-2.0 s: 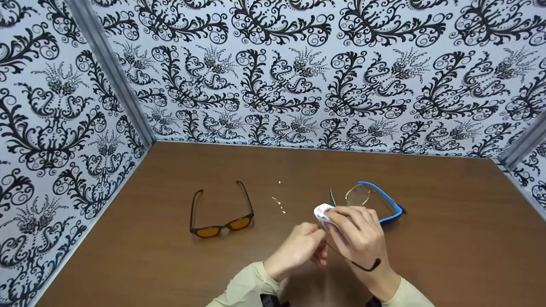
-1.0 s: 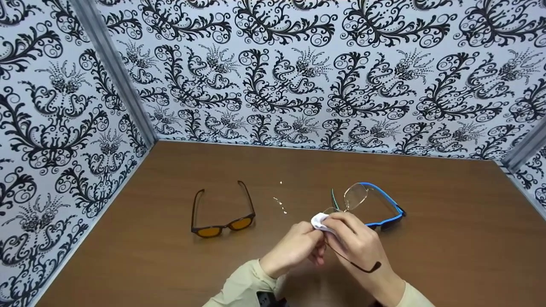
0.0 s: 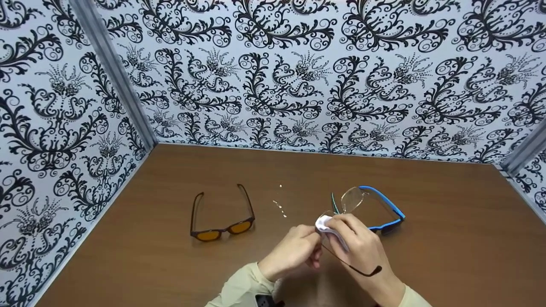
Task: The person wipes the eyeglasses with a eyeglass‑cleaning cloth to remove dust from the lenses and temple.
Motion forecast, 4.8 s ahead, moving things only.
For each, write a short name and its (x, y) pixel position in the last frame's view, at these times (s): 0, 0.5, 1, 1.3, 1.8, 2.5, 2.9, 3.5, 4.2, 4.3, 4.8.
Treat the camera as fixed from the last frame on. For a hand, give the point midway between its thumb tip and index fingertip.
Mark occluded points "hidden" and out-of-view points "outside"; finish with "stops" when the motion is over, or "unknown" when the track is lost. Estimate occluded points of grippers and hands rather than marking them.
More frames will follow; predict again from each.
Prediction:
white cleaning cloth: (324, 224) (319, 227) (323, 225) (321, 228) (325, 225) (319, 231) (330, 223) (345, 216) (355, 212) (361, 211) (350, 218)
right hand: (328, 230) (325, 232) (330, 231) (325, 233) (330, 232) (323, 236) (336, 232) (353, 217) (361, 211) (367, 207) (356, 217)

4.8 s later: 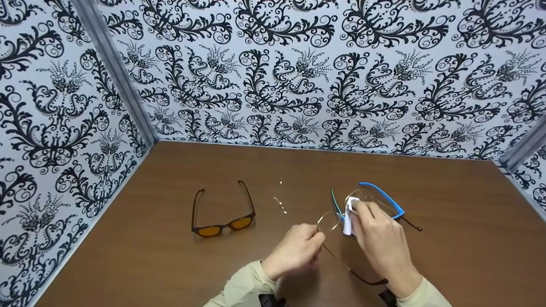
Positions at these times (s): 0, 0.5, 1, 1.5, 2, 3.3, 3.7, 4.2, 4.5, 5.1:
thin metal-framed eyeglasses: (341, 214) (349, 220) (348, 224) (346, 219) (346, 220) (343, 210) (342, 197) (330, 196) (324, 191) (324, 192)
white cleaning cloth: (350, 213) (365, 207) (358, 230) (358, 215) (361, 215) (359, 212) (363, 211) (389, 203) (412, 207) (376, 241)
left hand: (322, 245) (325, 250) (324, 250) (326, 251) (323, 249) (330, 237) (323, 228) (308, 220) (301, 216) (301, 214)
right hand: (356, 212) (371, 202) (366, 221) (365, 208) (369, 210) (370, 205) (377, 206) (406, 194) (424, 200) (384, 233)

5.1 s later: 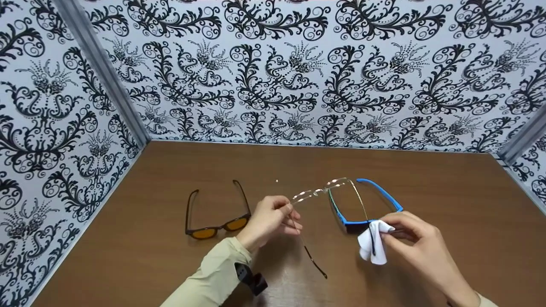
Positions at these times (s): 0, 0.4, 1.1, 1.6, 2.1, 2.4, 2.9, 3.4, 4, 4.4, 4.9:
thin metal-framed eyeglasses: (320, 191) (330, 205) (335, 207) (321, 195) (312, 190) (313, 192) (320, 199) (317, 198) (324, 205) (330, 211) (327, 206)
white cleaning cloth: (374, 240) (369, 223) (373, 223) (362, 244) (350, 271) (346, 275) (343, 259) (353, 260) (355, 238) (356, 226) (355, 238)
left hand: (297, 214) (303, 224) (307, 222) (296, 211) (288, 206) (288, 208) (294, 213) (293, 212) (298, 221) (303, 225) (300, 219)
right hand: (383, 232) (376, 214) (382, 216) (370, 243) (358, 268) (354, 270) (356, 253) (366, 256) (369, 230) (366, 219) (367, 233)

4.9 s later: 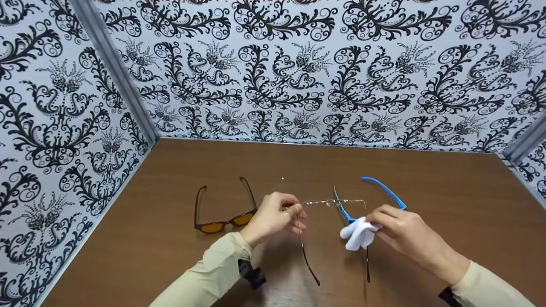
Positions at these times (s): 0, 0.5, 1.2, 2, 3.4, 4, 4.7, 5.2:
thin metal-framed eyeglasses: (332, 202) (325, 188) (331, 203) (336, 205) (343, 197) (343, 193) stops
white cleaning cloth: (359, 233) (355, 250) (354, 221) (339, 226) (313, 223) (321, 229) (327, 252) (324, 232)
left hand: (306, 214) (300, 203) (304, 213) (311, 216) (317, 211) (319, 208) stops
right hand: (371, 228) (366, 251) (367, 217) (353, 221) (317, 226) (326, 243) (330, 258) (321, 231)

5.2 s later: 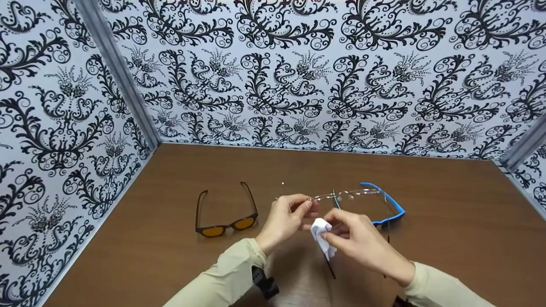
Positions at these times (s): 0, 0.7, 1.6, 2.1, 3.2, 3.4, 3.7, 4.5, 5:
thin metal-framed eyeglasses: (343, 194) (343, 186) (334, 189) (332, 187) (332, 185) (329, 185) (326, 179) (323, 183) (315, 176)
white cleaning cloth: (323, 235) (317, 215) (323, 248) (323, 273) (312, 228) (310, 231) (316, 253) (316, 246) (313, 234)
right hand: (321, 235) (318, 210) (330, 252) (338, 263) (323, 216) (321, 222) (326, 242) (326, 237) (331, 226)

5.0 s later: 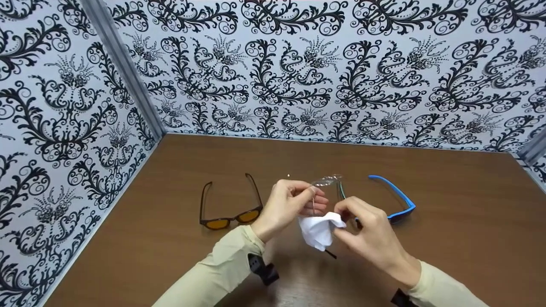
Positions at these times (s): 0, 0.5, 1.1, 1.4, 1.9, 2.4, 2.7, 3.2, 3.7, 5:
thin metal-framed eyeglasses: (326, 181) (300, 165) (316, 177) (321, 193) (321, 214) (317, 219) (317, 219) (319, 204) stops
white cleaning cloth: (320, 229) (354, 229) (359, 232) (364, 233) (365, 234) (370, 236) (372, 235) (394, 235) (404, 237) (403, 242)
left hand: (323, 196) (297, 179) (304, 197) (305, 225) (298, 242) (294, 243) (295, 243) (310, 224) (352, 215) (365, 222)
right hand: (339, 222) (367, 223) (375, 226) (380, 227) (382, 229) (379, 228) (382, 227) (404, 224) (415, 221) (416, 226)

